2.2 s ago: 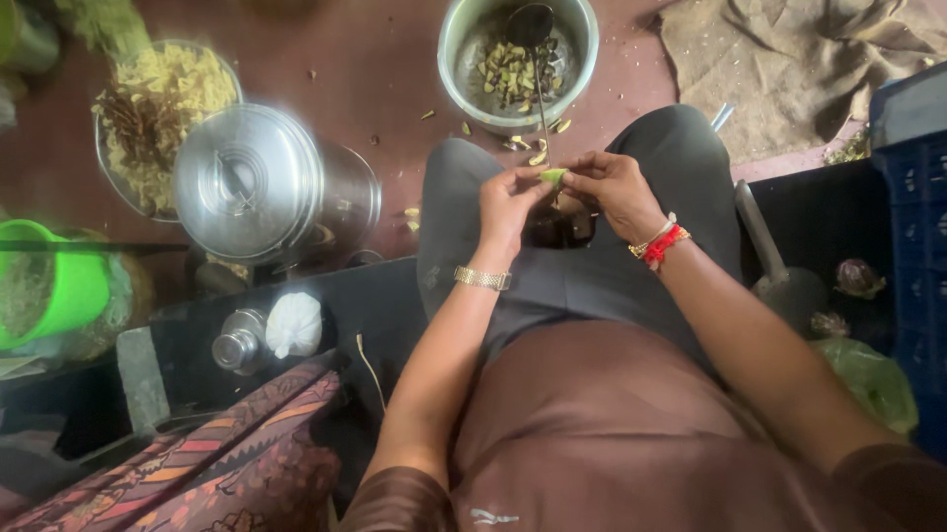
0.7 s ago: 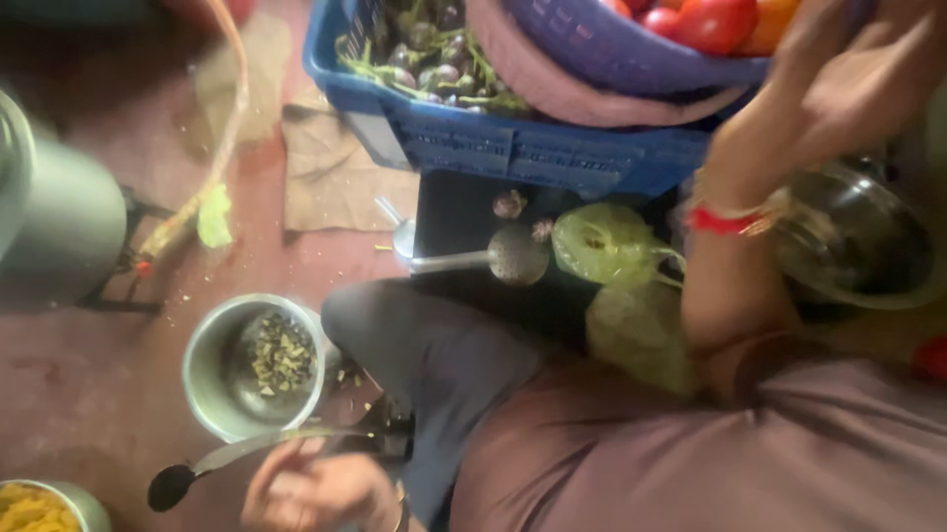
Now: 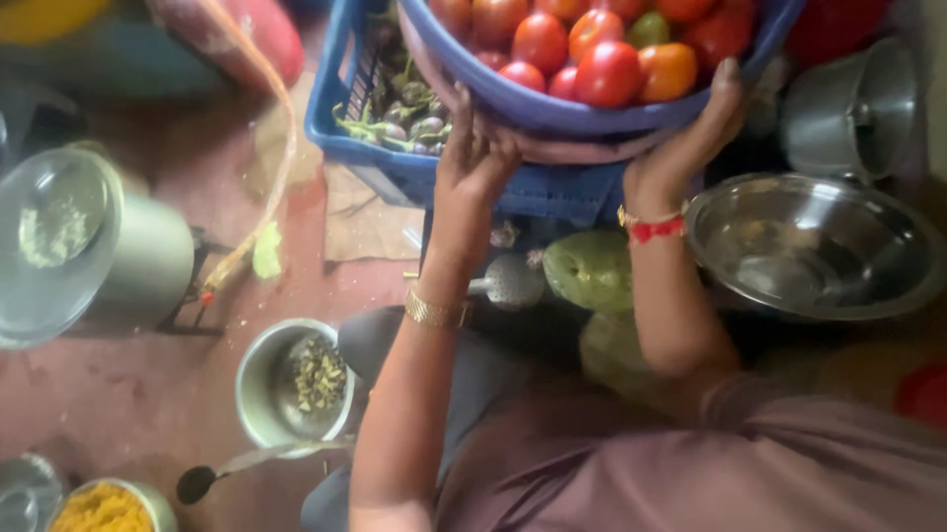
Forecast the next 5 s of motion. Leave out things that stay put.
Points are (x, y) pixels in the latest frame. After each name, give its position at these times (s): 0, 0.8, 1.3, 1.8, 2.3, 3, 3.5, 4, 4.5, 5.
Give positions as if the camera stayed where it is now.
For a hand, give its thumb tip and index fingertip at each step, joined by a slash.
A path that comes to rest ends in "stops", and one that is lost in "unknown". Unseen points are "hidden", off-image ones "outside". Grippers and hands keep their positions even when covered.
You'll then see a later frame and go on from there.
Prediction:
purple basket of tomatoes: (592, 52) (613, 51) (508, 59) (508, 59) hidden hidden hidden hidden hidden hidden
pink perforated plastic basket: (555, 140) (538, 137) (497, 122) (497, 122) hidden hidden hidden hidden hidden hidden
small purple eggplant: hidden hidden hidden (290, 136) (313, 460) (294, 449) (300, 458) (324, 476) (298, 474) (308, 478)
left hand: (504, 150)/(463, 89) (504, 204)/(487, 153) (296, 524)/(321, 506) (290, 499)/(288, 492) (305, 488)/(306, 484) (314, 488)/(302, 487) (308, 495)/(306, 484) (329, 482)/(317, 477) (305, 501)/(296, 489) (314, 487)/(299, 484)
right hand: (731, 77)/(736, 52) (609, 83)/(594, 48) (382, 117)/(375, 111) (310, 175)/(292, 140) (310, 458)/(308, 449) (301, 462)/(286, 453) (306, 464)/(292, 452) (324, 470)/(322, 464) (297, 460)/(286, 461) (311, 473)/(305, 467)

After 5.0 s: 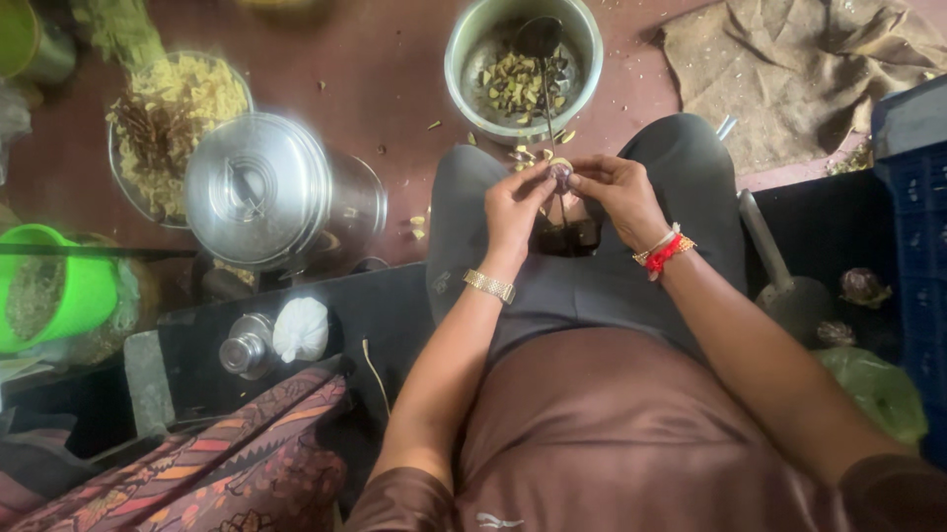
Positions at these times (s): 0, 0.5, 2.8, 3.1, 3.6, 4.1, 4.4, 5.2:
small purple eggplant with green cap: hidden hidden hidden (573, 166) (588, 158) (558, 181) (560, 167) (549, 175)
left hand: (552, 184)/(547, 164) (543, 164)/(542, 152) (505, 165)/(510, 157) (543, 171)/(547, 167) (545, 184)/(538, 171) (548, 189)/(544, 170) (532, 184)/(535, 162) (545, 180)/(543, 169)

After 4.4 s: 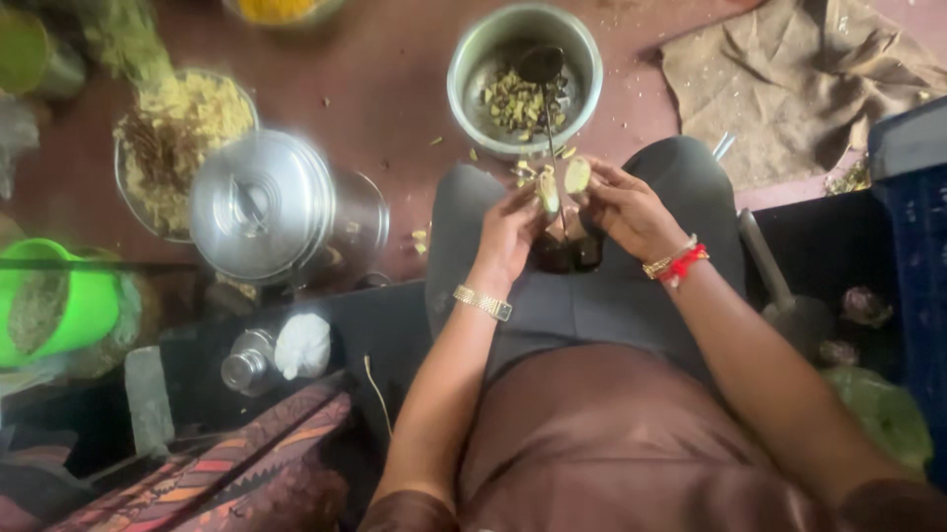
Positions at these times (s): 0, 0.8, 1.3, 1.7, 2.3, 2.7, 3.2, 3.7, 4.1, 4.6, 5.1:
small purple eggplant with green cap: (565, 180) (554, 188) (556, 192) (565, 188) (553, 185) (552, 195) (562, 189) (523, 211) (569, 189) (557, 177) (571, 185)
left hand: (537, 196)/(540, 175) (550, 192)/(549, 181) (552, 192)/(550, 179) (541, 192)/(543, 187) (544, 187)/(542, 180) (556, 204)/(553, 185) (545, 191)/(553, 185) (502, 189)/(531, 178) (542, 196)/(539, 184) stops
right hand: (592, 172)/(576, 157) (575, 190)/(572, 169) (576, 194)/(572, 180) (596, 185)/(580, 172) (583, 174)/(575, 167) (575, 197)/(568, 181) (594, 178)/(584, 176) (633, 142)/(626, 127) (573, 199)/(577, 185) (573, 184)/(576, 178) (589, 188)/(583, 174)

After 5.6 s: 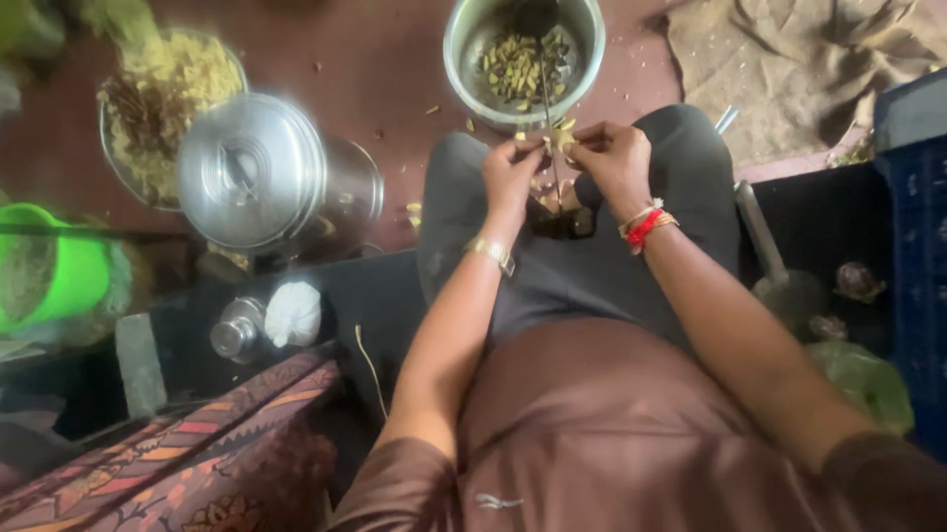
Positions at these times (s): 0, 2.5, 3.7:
left hand: (542, 154)/(544, 151) (511, 154)/(514, 144) (543, 178)/(539, 170)
right hand: (573, 154)/(582, 149) (867, 111)/(861, 101) (577, 172)/(585, 153)

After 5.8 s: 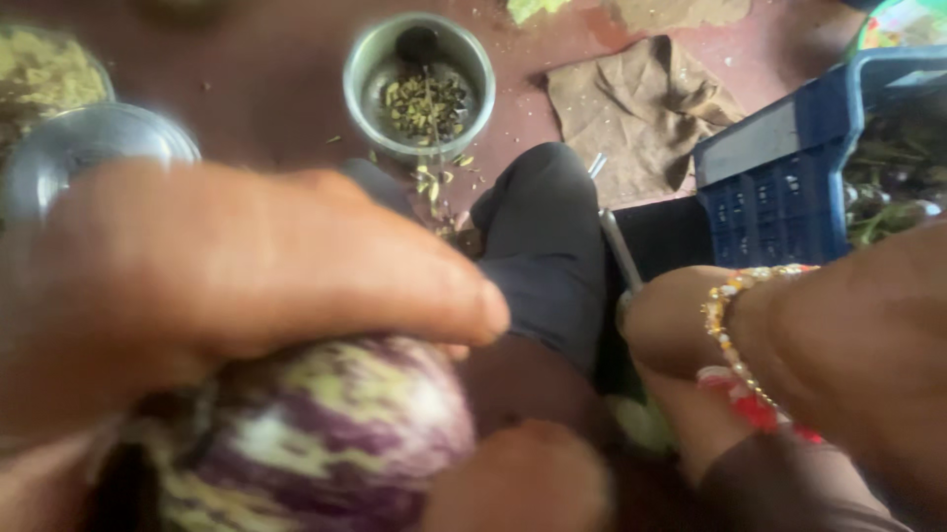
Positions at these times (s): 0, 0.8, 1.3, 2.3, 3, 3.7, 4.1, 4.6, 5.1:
small purple and white striped eggplant: (318, 436) (467, 173) (445, 183) (448, 182) (440, 163) (447, 183) (438, 150) (456, 211) (420, 235)
right hand: outside (468, 176)/(467, 152) (458, 186)/(452, 170) (459, 189)/(455, 167) (457, 164)/(452, 155) (456, 184)/(452, 166) (454, 167)/(449, 159) (475, 193)/(460, 192) (464, 228)/(456, 208)

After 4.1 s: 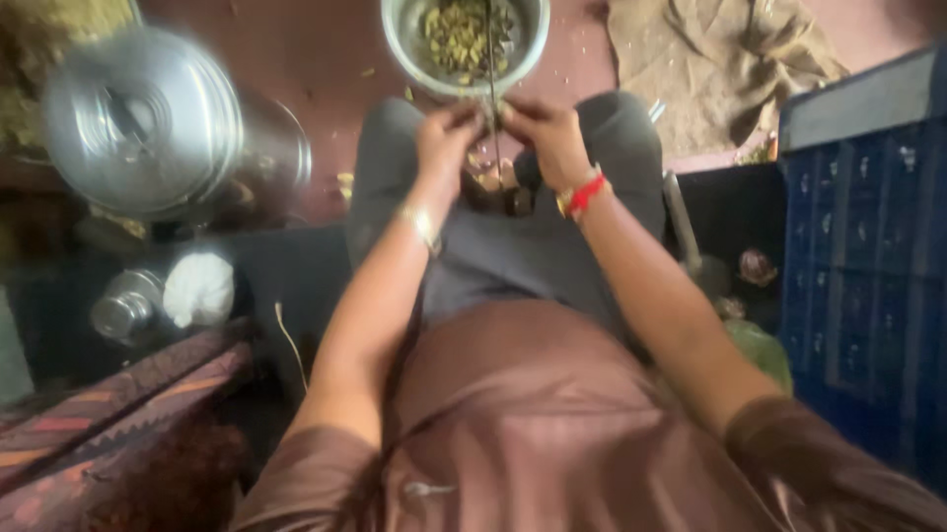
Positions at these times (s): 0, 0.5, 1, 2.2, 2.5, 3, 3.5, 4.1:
small purple and white striped eggplant: (491, 112) (508, 184) (467, 207) hidden hidden hidden hidden hidden
small striped eggplant with stem: hidden hidden hidden hidden (520, 195) (542, 117) (514, 146) (517, 147)
small greenish eggplant: hidden hidden hidden hidden (487, 220) (486, 224) (470, 236) (470, 236)
left hand: (483, 136)/(486, 124) (464, 165)/(482, 162) (450, 180)/(468, 177) (437, 135)/(440, 126) (458, 185)/(486, 183) (493, 225)/(496, 213) (472, 172)/(473, 165) (476, 218)/(467, 187)
right hand: (508, 133)/(502, 123) (533, 167)/(515, 164) (521, 209)/(515, 186) (764, 124)/(787, 97) (516, 228)/(509, 183) (546, 128)/(543, 102) (509, 159)/(511, 127) (514, 155)/(512, 128)

